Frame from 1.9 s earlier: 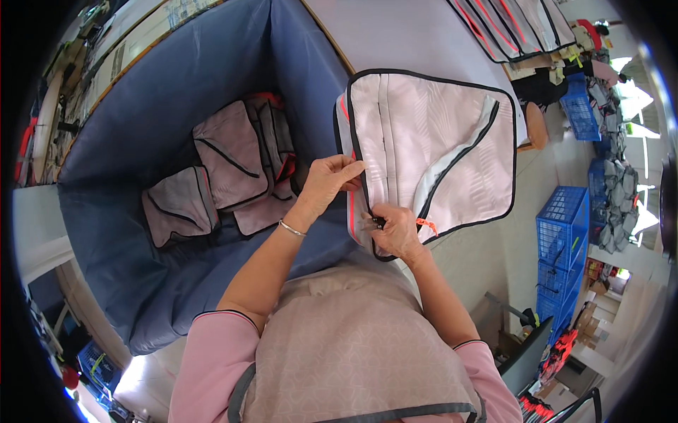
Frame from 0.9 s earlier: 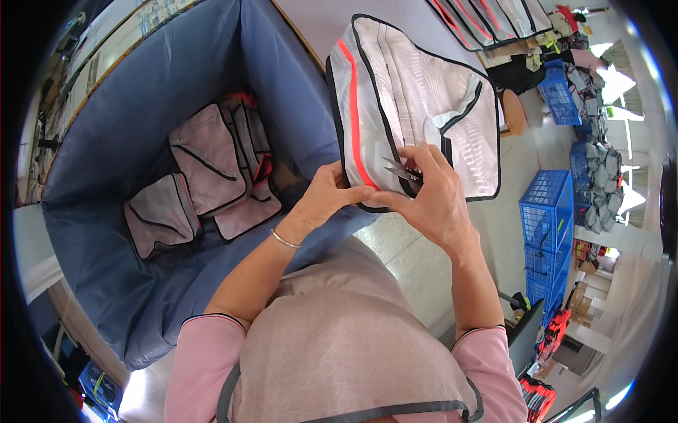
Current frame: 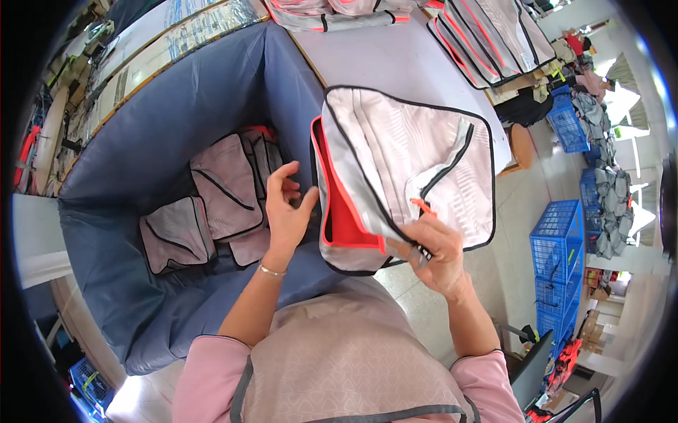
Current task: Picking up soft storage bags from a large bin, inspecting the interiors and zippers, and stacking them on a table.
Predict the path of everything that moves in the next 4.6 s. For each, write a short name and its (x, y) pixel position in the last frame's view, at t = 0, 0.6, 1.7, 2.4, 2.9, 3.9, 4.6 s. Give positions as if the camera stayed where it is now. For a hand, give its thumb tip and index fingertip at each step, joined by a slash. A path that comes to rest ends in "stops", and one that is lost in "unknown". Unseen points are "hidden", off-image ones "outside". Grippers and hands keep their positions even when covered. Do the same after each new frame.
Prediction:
pink storage bag with black trim: (408, 174) (409, 196) (410, 208) (414, 202) stops
black thread snips: (420, 251) (459, 302) (349, 280) (368, 207) (366, 202) (376, 198) (378, 181)
left hand: (312, 185)/(300, 166) (311, 147)/(323, 158) (314, 155)/(347, 176) (328, 193)/(337, 190) (338, 191)/(349, 186) (327, 187)/(341, 186) (337, 218)/(339, 203)
right hand: (396, 244)/(399, 236) (433, 294)/(437, 284) (356, 276)/(354, 259) (362, 211)/(371, 205) (366, 209)/(379, 205) (368, 199)/(378, 196) (383, 186)/(376, 189)

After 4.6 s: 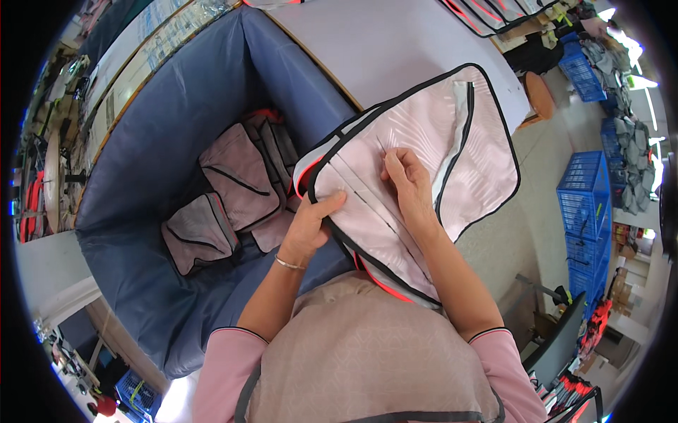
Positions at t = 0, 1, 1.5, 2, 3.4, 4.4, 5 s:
pink storage bag with black trim: (422, 167) (397, 131) (394, 131) (400, 135) (389, 130) (393, 131) (398, 136)
black thread snips: (383, 150) (371, 180) (376, 179) (392, 164) (383, 188) (370, 165) (404, 215)
left hand: (345, 196)/(347, 179) (339, 181)/(340, 160) (338, 181)/(342, 161) (341, 201)/(346, 197) (349, 186)/(361, 179) (376, 215)/(372, 203) (378, 211)/(377, 197)
right hand: (390, 155)/(383, 158) (371, 188)/(384, 179) (375, 185)/(386, 179) (374, 153)/(375, 155) (383, 195)/(393, 186) (361, 168)/(375, 161) (402, 222)/(416, 212)

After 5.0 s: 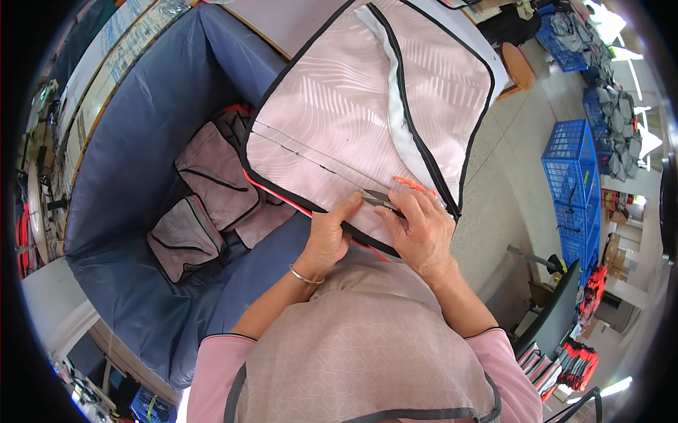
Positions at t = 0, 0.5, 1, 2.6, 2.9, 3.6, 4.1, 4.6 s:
pink storage bag with black trim: (371, 116) (371, 115) (369, 115) (375, 117) (375, 116) (374, 116) (371, 117) (386, 111)
black thread snips: (383, 201) (383, 197) (383, 194) (415, 207) (414, 205) (412, 202) (498, 194) (474, 171)
left hand: (356, 198)/(354, 184) (358, 196)/(356, 181) (357, 195)/(353, 180) (391, 212)/(387, 190) (389, 208)/(385, 187) (389, 206)/(383, 183) (321, 221)/(311, 212) (328, 143)/(332, 125)

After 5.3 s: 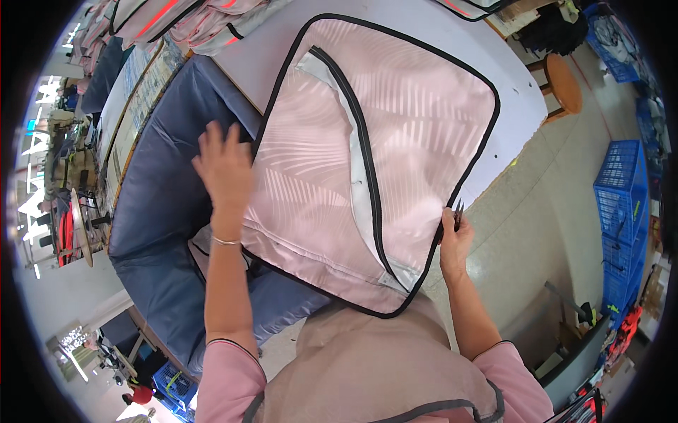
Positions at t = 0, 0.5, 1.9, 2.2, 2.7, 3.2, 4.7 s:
pink storage bag with black trim: (366, 159) (360, 170) (476, 350) (474, 386) outside hidden outside
black thread snips: (458, 217) (460, 215) (498, 396) (477, 420) outside outside outside
left hand: (251, 145)/(238, 125) (235, 164)/(212, 148) (447, 333)/(435, 320) (479, 359)/(463, 353) outside/(540, 421) unknown
right hand: (445, 211)/(440, 220) (447, 206)/(444, 216) (499, 397)/(494, 392) (479, 421)/(476, 417) outside outside outside

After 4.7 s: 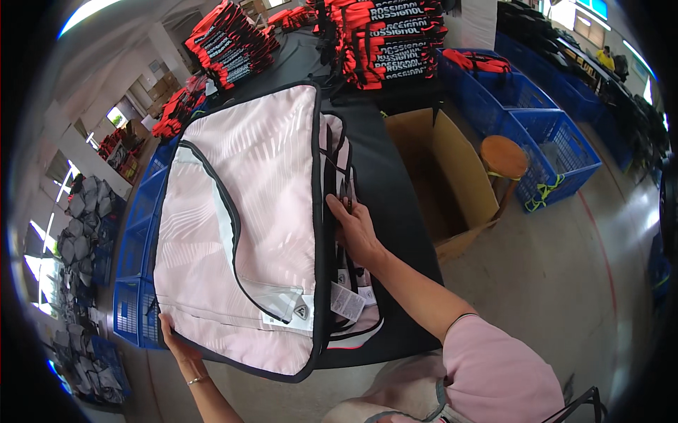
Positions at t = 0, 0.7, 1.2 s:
black thread snips: (347, 198) (366, 150) (368, 160)
left hand: (160, 314)/(174, 299) (159, 323)/(165, 316) (166, 317)/(173, 311)
right hand: (329, 197)/(332, 214) (344, 154)/(345, 168) (351, 161)/(355, 173)

